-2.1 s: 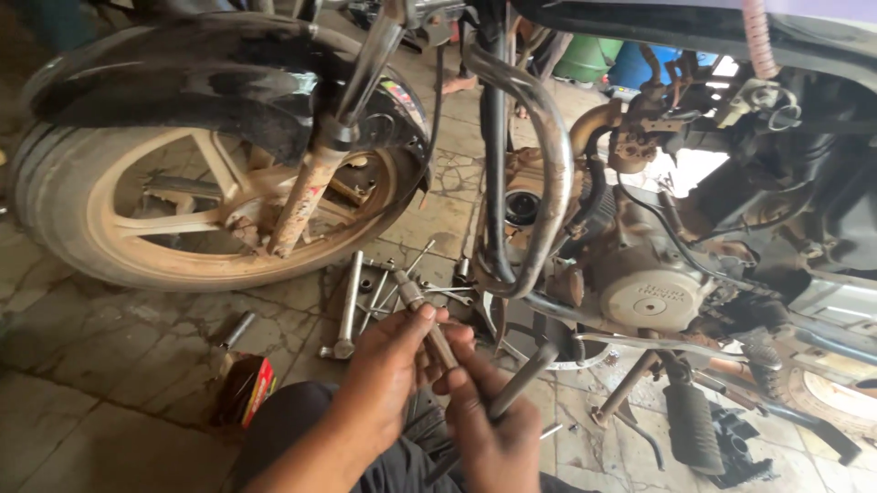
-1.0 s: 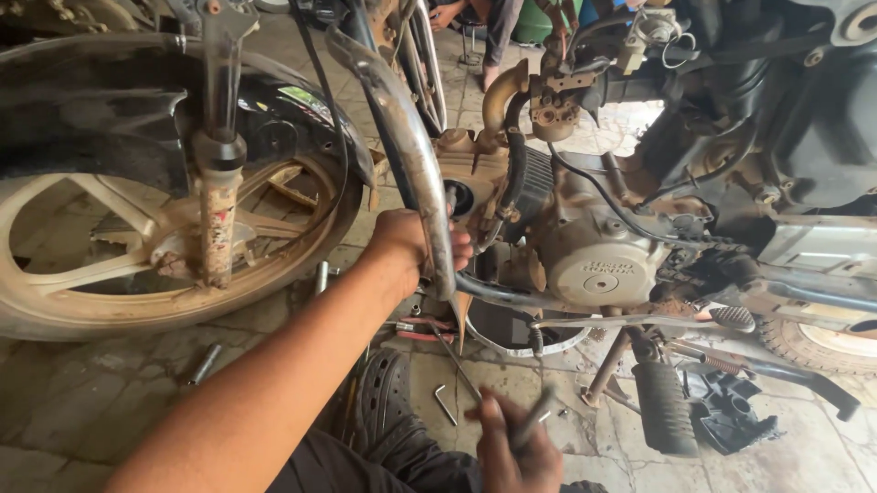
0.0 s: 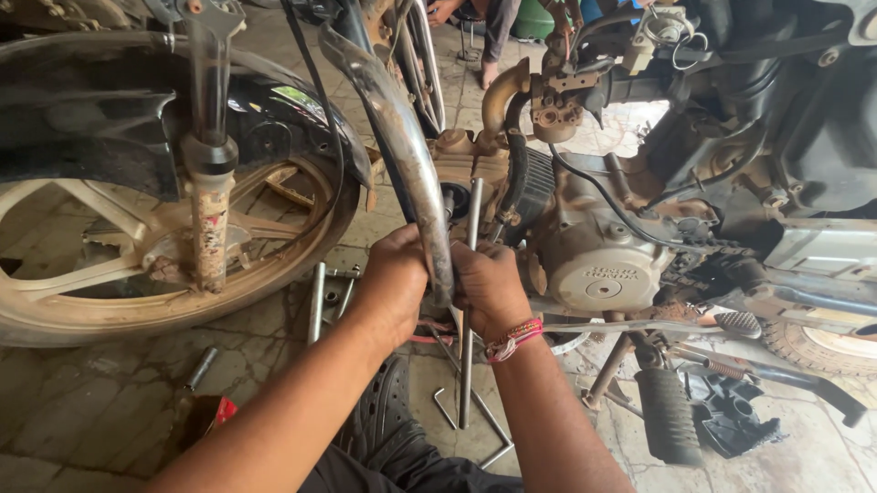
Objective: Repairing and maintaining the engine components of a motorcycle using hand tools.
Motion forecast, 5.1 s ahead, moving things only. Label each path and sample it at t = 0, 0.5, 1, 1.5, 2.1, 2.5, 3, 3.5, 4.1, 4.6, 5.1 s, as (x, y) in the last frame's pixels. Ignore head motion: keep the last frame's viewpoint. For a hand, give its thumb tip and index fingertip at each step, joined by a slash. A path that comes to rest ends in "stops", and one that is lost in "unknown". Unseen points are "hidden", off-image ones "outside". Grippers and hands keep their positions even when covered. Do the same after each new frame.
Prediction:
short steel extension bar with socket: hidden hidden hidden hidden (364, 333) (344, 372) (376, 413) (331, 407) (419, 423) (415, 445) (340, 371)
sliding T-handle socket wrench: (470, 301) (459, 304) (481, 286) (507, 383) (456, 409) hidden hidden hidden hidden hidden hidden
left hand: (443, 254)/(452, 245) (423, 279)/(428, 277) (426, 267)/(431, 266) (437, 256)/(441, 264) (369, 343)/(372, 365) (349, 398)/(355, 406) (368, 455)/(374, 439) (330, 456)/(334, 451) outside outside (156, 428)/(156, 415)
right hand: (450, 240)/(445, 254) (452, 248)/(433, 253) (460, 227)/(455, 242) (494, 355)/(478, 370) (448, 412)/(458, 414) (451, 396)/(454, 386) (391, 397)/(389, 380) (357, 388)/(343, 368) (423, 400)/(415, 391) (441, 398)/(425, 394) (394, 342)/(369, 344)

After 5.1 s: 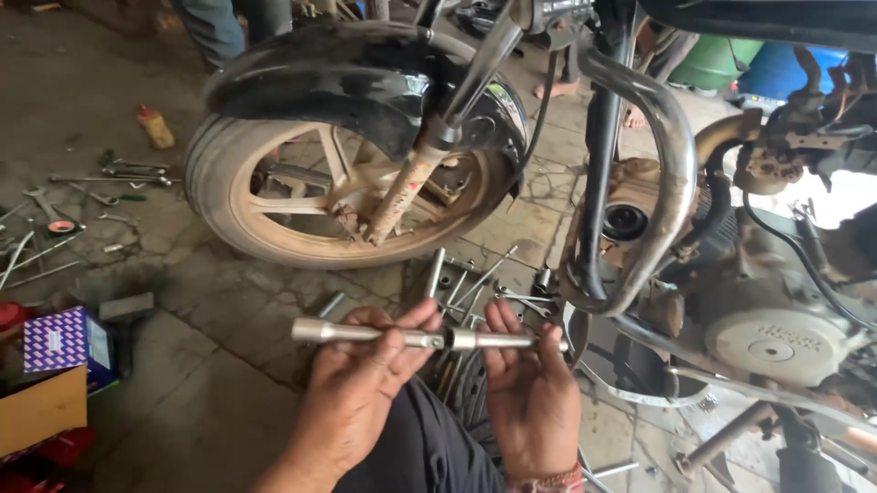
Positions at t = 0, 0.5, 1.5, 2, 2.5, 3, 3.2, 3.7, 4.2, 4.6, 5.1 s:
short steel extension bar with socket: (504, 341) (460, 366) (452, 408) (471, 407) (537, 361) (620, 251) (633, 243) hidden hidden hidden hidden
sliding T-handle socket wrench: hidden (568, 444) (568, 444) (568, 444) (568, 444) (568, 444) (568, 444) (560, 449) (558, 442) (582, 416) (703, 466)
long steel socket extension bar: (367, 333) (356, 311) (413, 301) (402, 323) (486, 410) (556, 331) (564, 329) (566, 345) (577, 337) stops
left hand: (389, 335)/(386, 325) (387, 327)/(391, 317) (367, 201)/(405, 223) (356, 255)/(393, 272) (464, 417)/(482, 420) (596, 289)/(598, 298) (606, 280)/(608, 295) (594, 302)/(603, 304) (602, 283)/(613, 303) (598, 283)/(611, 305) (607, 281)/(618, 307)
right hand: (562, 331)/(537, 325) (526, 385)/(506, 377) unknown

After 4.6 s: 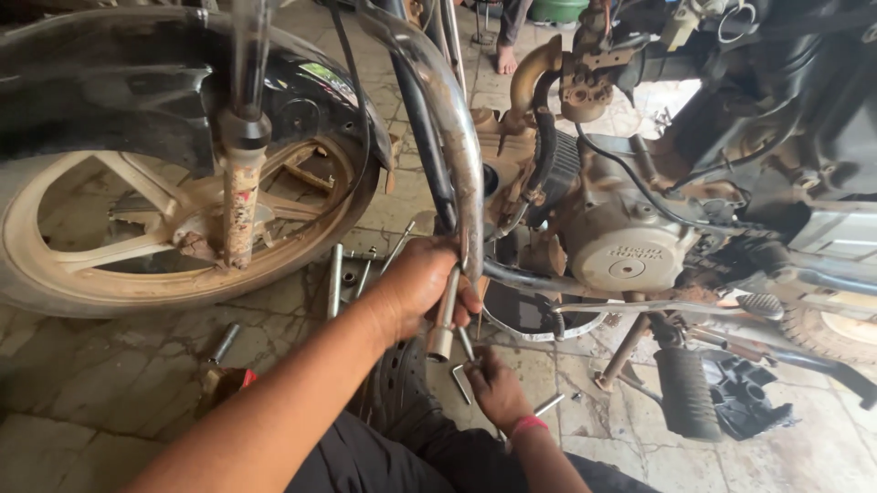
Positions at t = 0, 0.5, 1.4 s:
sliding T-handle socket wrench: (480, 377) (479, 429) (424, 342)
long steel socket extension bar: (447, 310) (453, 306) (450, 281)
left hand: (458, 244)/(475, 264) (466, 240)/(485, 262) (413, 383)/(428, 341)
right hand: (464, 370)/(475, 358) (492, 409)/(511, 341) (413, 333)/(419, 305)

